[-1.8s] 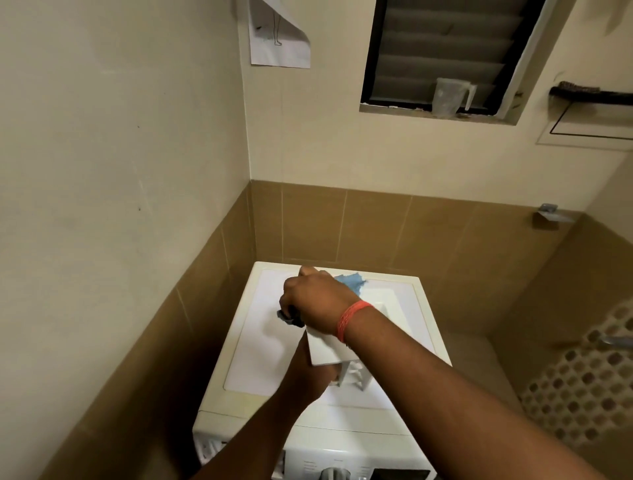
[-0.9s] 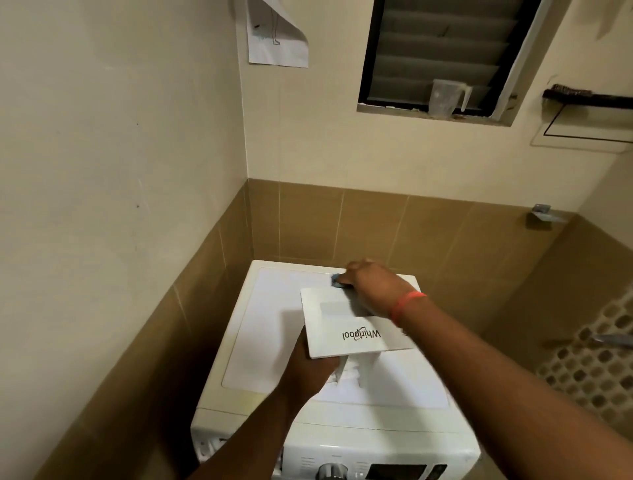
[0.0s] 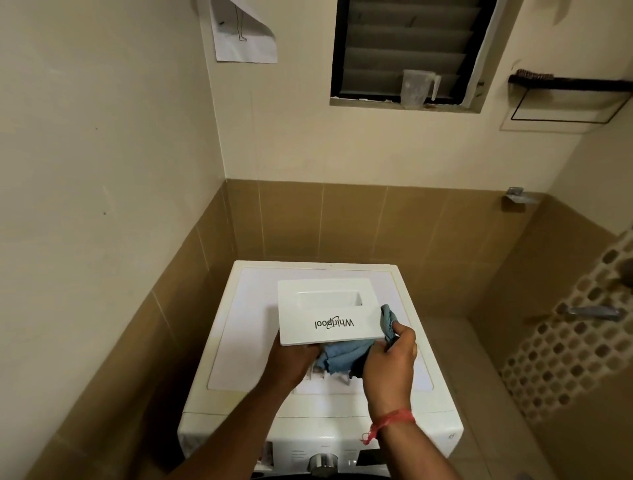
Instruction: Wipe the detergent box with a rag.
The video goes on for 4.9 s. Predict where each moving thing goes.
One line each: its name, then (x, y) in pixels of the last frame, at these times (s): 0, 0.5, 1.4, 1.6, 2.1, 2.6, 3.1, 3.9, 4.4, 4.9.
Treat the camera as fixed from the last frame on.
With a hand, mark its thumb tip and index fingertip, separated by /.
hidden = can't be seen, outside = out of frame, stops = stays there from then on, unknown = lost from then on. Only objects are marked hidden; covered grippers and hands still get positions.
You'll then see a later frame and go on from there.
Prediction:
white plastic detergent drawer: (329, 319) (314, 324) (335, 367) (341, 369) (338, 360) (332, 363) (330, 366) (333, 366) (330, 365) (326, 368)
blue rag: (354, 350) (365, 362) (390, 385) (372, 391) (298, 361) (293, 380) (294, 383) (292, 383) (297, 402) (326, 409)
left hand: (322, 346)/(320, 322) (314, 333)/(277, 325) (314, 379)/(304, 406) (329, 386)/(328, 393) (291, 316)/(285, 307) (282, 328)/(281, 316) (283, 327)/(281, 315) (287, 326)/(283, 315) (288, 329)/(283, 315) (289, 332)/(283, 318)
right hand: (384, 342)/(388, 322) (386, 354)/(389, 333) (409, 374)/(402, 351) (388, 378)/(383, 355) (291, 331)/(290, 328) (297, 385)/(283, 374) (311, 406)/(282, 386) (295, 394)/(283, 384) (308, 428)/(296, 410) (342, 414)/(348, 400)

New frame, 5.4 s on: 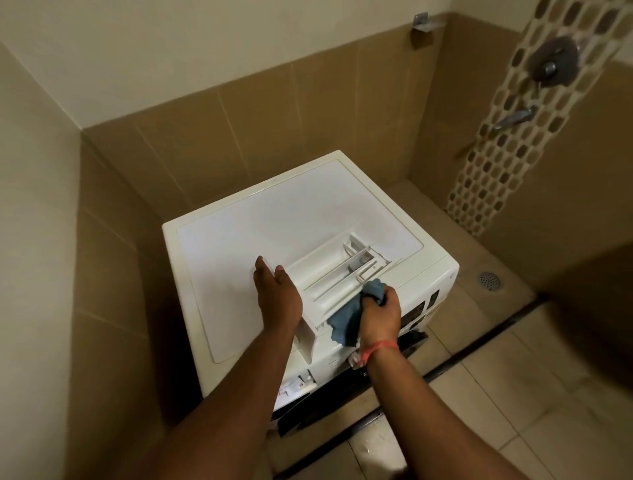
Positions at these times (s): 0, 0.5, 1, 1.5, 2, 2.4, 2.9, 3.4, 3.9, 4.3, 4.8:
white plastic detergent drawer: (328, 280) (330, 278) (333, 276) (338, 272) (336, 271) (337, 269) (337, 271) (335, 273) (336, 273) (335, 273) (340, 267)
blue rag: (353, 313) (336, 328) (320, 336) (323, 348) (332, 340) (325, 335) (319, 359) (322, 358) (321, 366) (329, 368) (306, 303)
right hand: (367, 297)/(367, 287) (348, 311)/(351, 309) (320, 338)/(310, 330) (323, 331)/(311, 330) (339, 330)/(331, 315) (328, 329)/(318, 319) (326, 339)/(318, 328) (323, 349)/(316, 353) (324, 346)/(317, 350) (328, 341)/(325, 355) (304, 299)/(298, 294)

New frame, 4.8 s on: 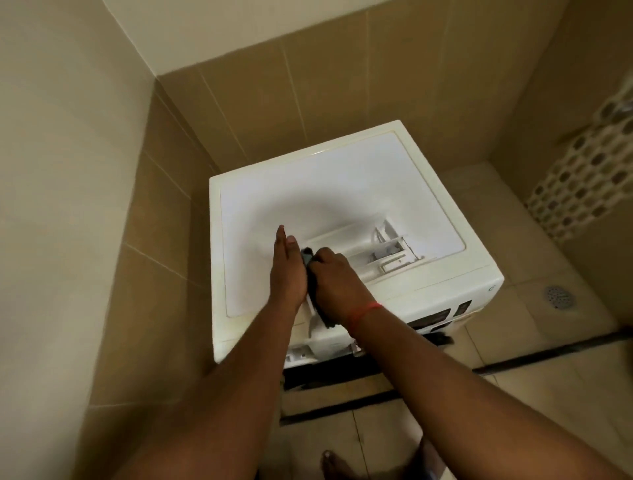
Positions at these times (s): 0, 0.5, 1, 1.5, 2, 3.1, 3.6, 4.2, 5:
white plastic detergent drawer: (358, 255) (357, 253) (348, 255) (356, 254) (353, 254) (348, 256) (352, 253) (348, 269) (365, 254)
blue rag: (314, 285) (321, 290) (331, 287) (336, 287) (355, 276) (410, 265) (347, 268) (334, 264) (308, 241)
left hand: (288, 237)/(279, 223) (289, 238)/(281, 224) (290, 237)/(280, 224) (293, 235)/(280, 222) (296, 232)/(285, 219) (296, 234)/(285, 219) (296, 233)/(285, 218) (298, 232)/(290, 218) (292, 228)/(290, 214)
right hand: (312, 281)/(308, 274) (332, 291)/(325, 288) (364, 312)/(340, 297) (363, 292)/(341, 285) (376, 283)/(349, 274) (366, 289)/(359, 274) (367, 278)/(334, 269) (348, 254)/(333, 255) (305, 240)/(303, 242)

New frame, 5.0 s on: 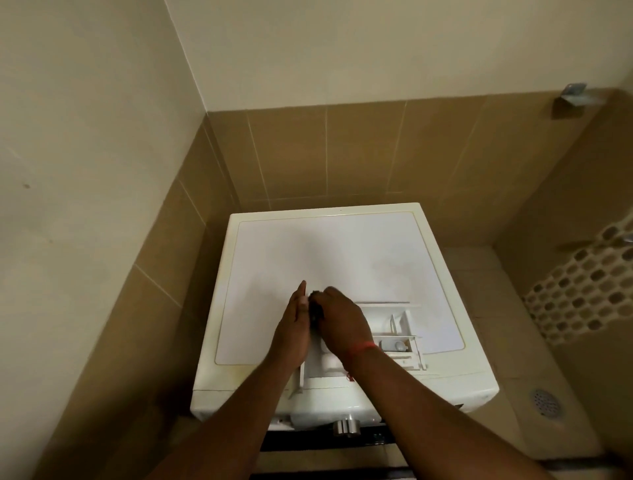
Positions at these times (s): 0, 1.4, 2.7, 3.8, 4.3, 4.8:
blue rag: (315, 310) (323, 332) (394, 318) (368, 320) (381, 316) (327, 312)
right hand: (313, 309)/(310, 309) (334, 345)/(313, 339) (358, 338)/(331, 327) (379, 329)/(367, 326) (390, 323)/(384, 320) (332, 314)/(328, 311)

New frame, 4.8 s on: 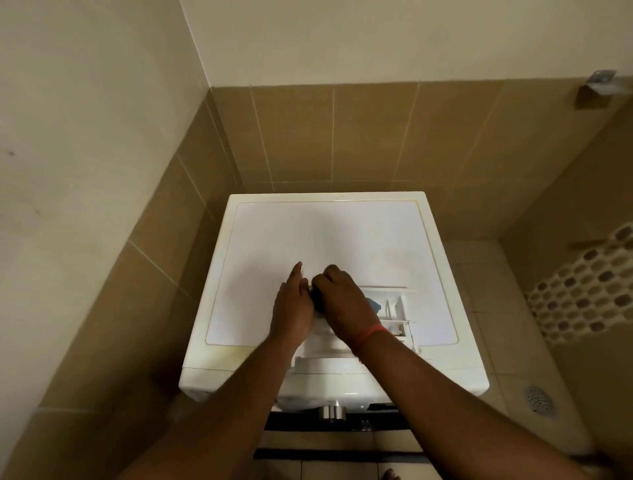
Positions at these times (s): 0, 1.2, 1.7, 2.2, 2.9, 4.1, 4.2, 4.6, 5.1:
white plastic detergent drawer: (356, 323) (352, 317) (353, 314) (352, 319) (355, 314) (360, 315) (359, 315) (359, 295) (352, 311)
blue rag: (318, 299) (390, 282) (383, 299) (316, 283) (412, 286) (433, 294) (434, 303) (434, 286) (431, 275)
left hand: (301, 280)/(298, 261) (300, 276)/(297, 259) (301, 275)/(298, 258) (301, 274)/(298, 257) (303, 271)/(301, 256) (304, 274)/(302, 257) (306, 274)/(303, 257) (300, 253)/(305, 244) (289, 258)/(282, 252)
right hand: (324, 301)/(319, 297) (401, 308)/(393, 290) (399, 314)/(386, 302) (330, 292)/(311, 271) (383, 281)/(380, 280) (407, 283)/(409, 290) (411, 281)/(403, 290) (440, 274)/(421, 261) (442, 285)/(425, 268)

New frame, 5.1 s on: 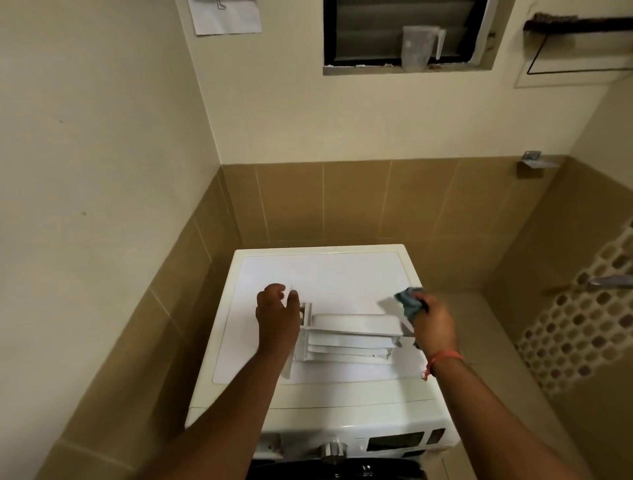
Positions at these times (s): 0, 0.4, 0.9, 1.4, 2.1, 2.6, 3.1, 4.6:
white plastic detergent drawer: (346, 336) (339, 342) (341, 341) (343, 342) (344, 338) (355, 337) (347, 341) (329, 345)
blue rag: (409, 304) (319, 309) (318, 308) (322, 311) (342, 311) (388, 315) (382, 321) (345, 318)
left hand: (293, 292)/(286, 288) (300, 288)/(294, 277) (298, 299)/(296, 277) (302, 308)/(297, 279) (302, 289)/(298, 280) (309, 281)/(310, 283) (295, 320)/(302, 320) (310, 309)/(300, 291)
right hand: (419, 312)/(404, 298) (343, 331)/(312, 311) (317, 307)/(312, 308) (319, 312)/(320, 317) (346, 312)/(341, 314) (401, 314)/(382, 311) (398, 336)/(382, 320) (336, 342)/(340, 318)

